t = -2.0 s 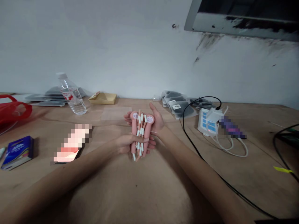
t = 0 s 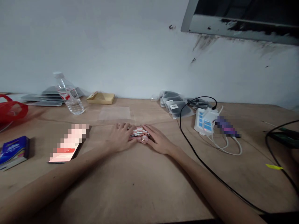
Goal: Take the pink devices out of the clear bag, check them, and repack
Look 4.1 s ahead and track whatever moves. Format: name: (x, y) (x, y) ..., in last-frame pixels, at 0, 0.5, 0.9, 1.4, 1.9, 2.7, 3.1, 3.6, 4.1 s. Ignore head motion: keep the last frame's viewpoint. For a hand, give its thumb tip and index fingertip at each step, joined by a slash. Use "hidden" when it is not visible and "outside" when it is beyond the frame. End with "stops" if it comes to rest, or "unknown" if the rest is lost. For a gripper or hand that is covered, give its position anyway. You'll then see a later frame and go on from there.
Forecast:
pink-handled beaded jump rope bundle: (137, 133) (139, 134) (140, 134) (140, 135) (140, 135) (141, 136) (141, 136) (146, 132) (150, 128)
clear plastic bag: (114, 113) (114, 113) (114, 113) (114, 113) (114, 113) (114, 118) (115, 121) (115, 124) (118, 128)
left hand: (139, 138)/(136, 128) (138, 139)/(139, 130) (138, 142)/(140, 129) (139, 143)/(141, 129) (140, 141)/(140, 126) (126, 122)/(124, 115) (127, 121)/(122, 117) (129, 130)/(125, 117) (134, 141)/(131, 123)
right hand: (144, 139)/(141, 126) (146, 139)/(144, 125) (147, 139)/(146, 124) (147, 141)/(146, 123) (142, 143)/(139, 128) (144, 144)/(141, 128) (145, 146)/(142, 131) (147, 139)/(148, 128) (150, 133)/(152, 124)

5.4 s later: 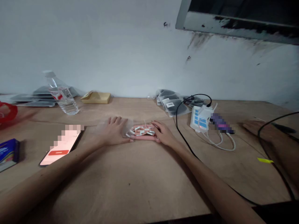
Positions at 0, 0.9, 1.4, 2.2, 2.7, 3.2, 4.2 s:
pink-handled beaded jump rope bundle: (143, 132) (140, 131) (139, 131) (136, 133) (132, 133) (132, 133) (127, 130)
clear plastic bag: (116, 128) (116, 129) (119, 130) (121, 131) (122, 131) (124, 131) (122, 128)
left hand: (133, 141)/(129, 121) (135, 139)/(126, 118) (137, 143)/(131, 120) (129, 144)/(130, 123) (128, 143)/(128, 121) (129, 143)/(130, 122) (127, 139)/(126, 122)
right hand: (152, 125)/(149, 123) (149, 126)/(145, 126) (150, 127)/(145, 126) (149, 137)/(145, 123) (147, 135)/(143, 122) (141, 135)/(139, 124) (143, 137)/(140, 127)

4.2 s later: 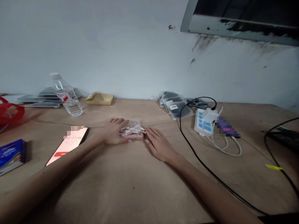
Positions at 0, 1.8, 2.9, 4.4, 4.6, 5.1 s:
pink-handled beaded jump rope bundle: (131, 132) (132, 135) (134, 136) (143, 136) stops
clear plastic bag: (126, 131) (129, 134) (132, 135) (142, 136) stops
left hand: (130, 141)/(130, 124) (134, 145)/(136, 127) (130, 128)/(128, 130) (134, 138)/(129, 126) stops
right hand: (146, 140)/(143, 130) (142, 147)/(142, 128) (147, 136)/(145, 130) (151, 136)/(149, 127) stops

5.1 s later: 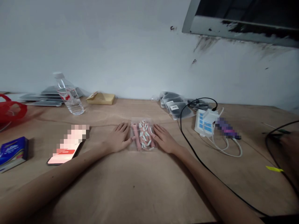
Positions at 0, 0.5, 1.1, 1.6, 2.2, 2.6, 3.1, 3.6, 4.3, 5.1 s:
pink-handled beaded jump rope bundle: (143, 136) (143, 135) (138, 138) (133, 134) (134, 136) (134, 137) (136, 135) (143, 134) (146, 134) (142, 137)
clear plastic bag: (142, 135) (142, 135) (137, 137) (131, 132) (132, 135) (132, 136) (130, 134) (126, 130) (121, 130) (115, 114)
left hand: (134, 138)/(130, 126) (136, 137)/(132, 127) (129, 132)/(130, 128) (137, 142)/(134, 125) (136, 145)/(137, 126) (136, 148)/(138, 129) (134, 144)/(136, 127) (132, 141)/(133, 124) (132, 141)/(133, 123) (131, 127)/(130, 122)
right hand: (151, 135)/(150, 127) (152, 135)/(150, 126) (153, 131)/(152, 125) (151, 135)/(148, 129) (150, 135)/(150, 133) (147, 139)/(143, 136) (150, 135)/(147, 135) (159, 133)/(157, 118) (150, 141)/(148, 125) (143, 145)/(142, 131)

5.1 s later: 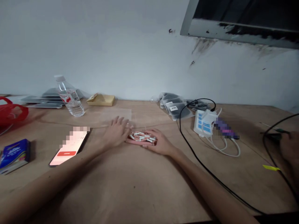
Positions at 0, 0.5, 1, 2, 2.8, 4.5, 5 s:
pink-handled beaded jump rope bundle: (143, 138) (145, 140) (144, 140) (137, 134) (137, 137) (131, 124) (136, 133)
left hand: (132, 128)/(130, 123) (146, 148)/(146, 132) (140, 141)/(142, 135) (146, 134)/(146, 135) (147, 138)/(147, 138) (139, 129)/(136, 132) (130, 132)/(133, 130)
right hand: (143, 146)/(142, 132) (156, 126)/(150, 121) (158, 127)/(151, 123) (142, 110)/(128, 118) (142, 111)/(129, 114) (151, 105)/(136, 111) (154, 132)/(150, 125)

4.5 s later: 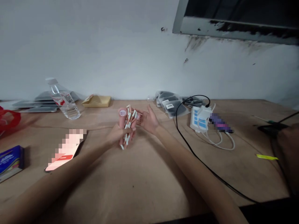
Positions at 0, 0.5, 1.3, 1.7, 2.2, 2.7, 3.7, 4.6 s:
pink-handled beaded jump rope bundle: (128, 124) (134, 134) (138, 138) (137, 137) (137, 136) (137, 136) (140, 137) (140, 140)
clear plastic bag: (109, 116) (109, 116) (109, 116) (109, 116) (109, 116) (109, 116) (109, 116) (112, 124)
left hand: (136, 130)/(134, 132) (127, 133)/(130, 130) (139, 144)/(139, 132) (139, 144)/(138, 129) (136, 141)/(138, 130) (133, 136)/(131, 128) (138, 143)/(137, 129) (125, 126)/(122, 119)
right hand: (146, 105)/(132, 111) (151, 131)/(147, 125) (143, 138)/(139, 129) (140, 145)/(140, 127) (142, 141)/(141, 128) (143, 140)/(141, 127) (141, 143)/(137, 129) (144, 148)/(139, 135)

